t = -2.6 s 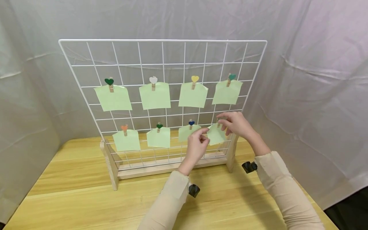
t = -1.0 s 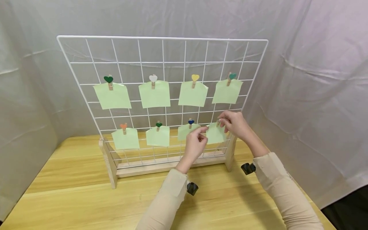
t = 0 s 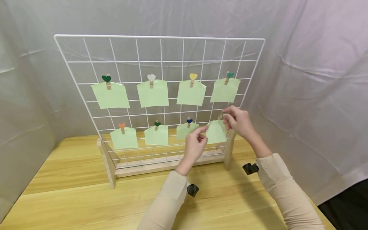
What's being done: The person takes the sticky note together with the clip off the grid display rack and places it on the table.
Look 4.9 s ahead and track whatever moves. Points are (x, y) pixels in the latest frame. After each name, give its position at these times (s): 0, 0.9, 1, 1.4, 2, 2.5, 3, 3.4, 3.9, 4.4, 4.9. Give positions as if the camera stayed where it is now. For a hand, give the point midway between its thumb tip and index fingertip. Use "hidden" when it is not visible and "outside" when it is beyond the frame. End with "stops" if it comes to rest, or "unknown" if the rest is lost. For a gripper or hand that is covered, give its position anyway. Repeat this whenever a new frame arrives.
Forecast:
light green sticky note: (216, 132) (218, 141) (219, 141) (220, 146) (222, 157) (224, 165) (226, 171) (228, 174) (229, 177) (230, 177) (233, 179)
teal heart wooden clip: (221, 116) (226, 125) (227, 126) (231, 135) (235, 147) (237, 156) (238, 164) (239, 167) (238, 168) (238, 170) (238, 171)
left hand: (207, 132) (209, 141) (210, 141) (212, 147) (213, 158) (216, 165) (218, 171) (219, 174) (221, 177) (223, 178) (225, 180)
right hand: (225, 114) (229, 122) (229, 123) (233, 132) (238, 144) (240, 153) (241, 160) (241, 163) (240, 164) (240, 166) (239, 168)

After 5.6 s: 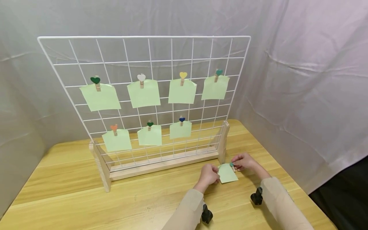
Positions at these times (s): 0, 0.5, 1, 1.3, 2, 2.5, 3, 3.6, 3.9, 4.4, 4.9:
left hand: (219, 174) (218, 173) (215, 169) (213, 166) (205, 157) (198, 152) (190, 148) (184, 142) (181, 139) (177, 134) (172, 132)
right hand: (233, 163) (234, 158) (229, 153) (224, 150) (212, 145) (202, 139) (195, 134) (191, 128) (190, 126) (188, 121) (187, 119)

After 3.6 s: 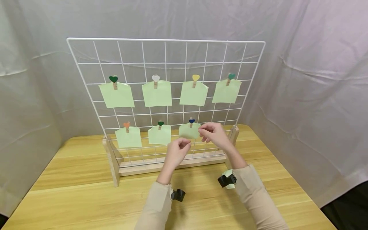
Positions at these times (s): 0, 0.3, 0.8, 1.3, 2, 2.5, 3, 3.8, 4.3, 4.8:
left hand: (192, 143) (190, 140) (186, 135) (181, 133) (182, 133) (184, 134) stops
right hand: (200, 130) (199, 127) (197, 123) (197, 121) (192, 120) (191, 119) (191, 119) (191, 120) (192, 119) (194, 118)

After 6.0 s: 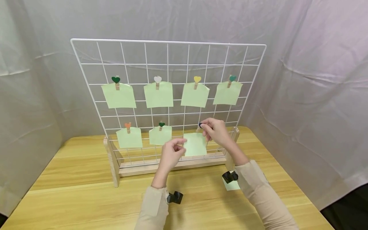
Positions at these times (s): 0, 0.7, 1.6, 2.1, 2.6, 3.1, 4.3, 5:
light green sticky note: (195, 144) (196, 149) (196, 157) (198, 161) (200, 165) (201, 168) (205, 175) (208, 176)
navy heart wooden clip: (200, 127) (202, 136) (206, 146) (210, 153) (214, 158) (217, 163) (219, 172) (217, 174)
left hand: (187, 145) (188, 150) (189, 158) (191, 162) (193, 166) (195, 168) (199, 175) (201, 177)
right hand: (202, 125) (203, 134) (207, 143) (211, 150) (216, 155) (219, 160) (220, 169) (219, 171)

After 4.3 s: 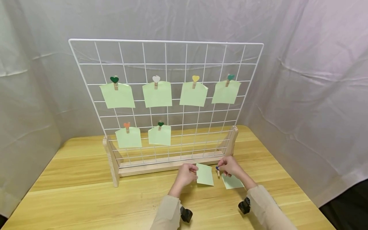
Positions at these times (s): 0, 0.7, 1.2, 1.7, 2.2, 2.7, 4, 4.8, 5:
left hand: (199, 174) (200, 176) (201, 177) (201, 173) (198, 169) (193, 164) (179, 154) (169, 150) (166, 149)
right hand: (219, 167) (218, 170) (218, 171) (219, 170) (215, 167) (210, 164) (192, 153) (182, 146) (180, 144)

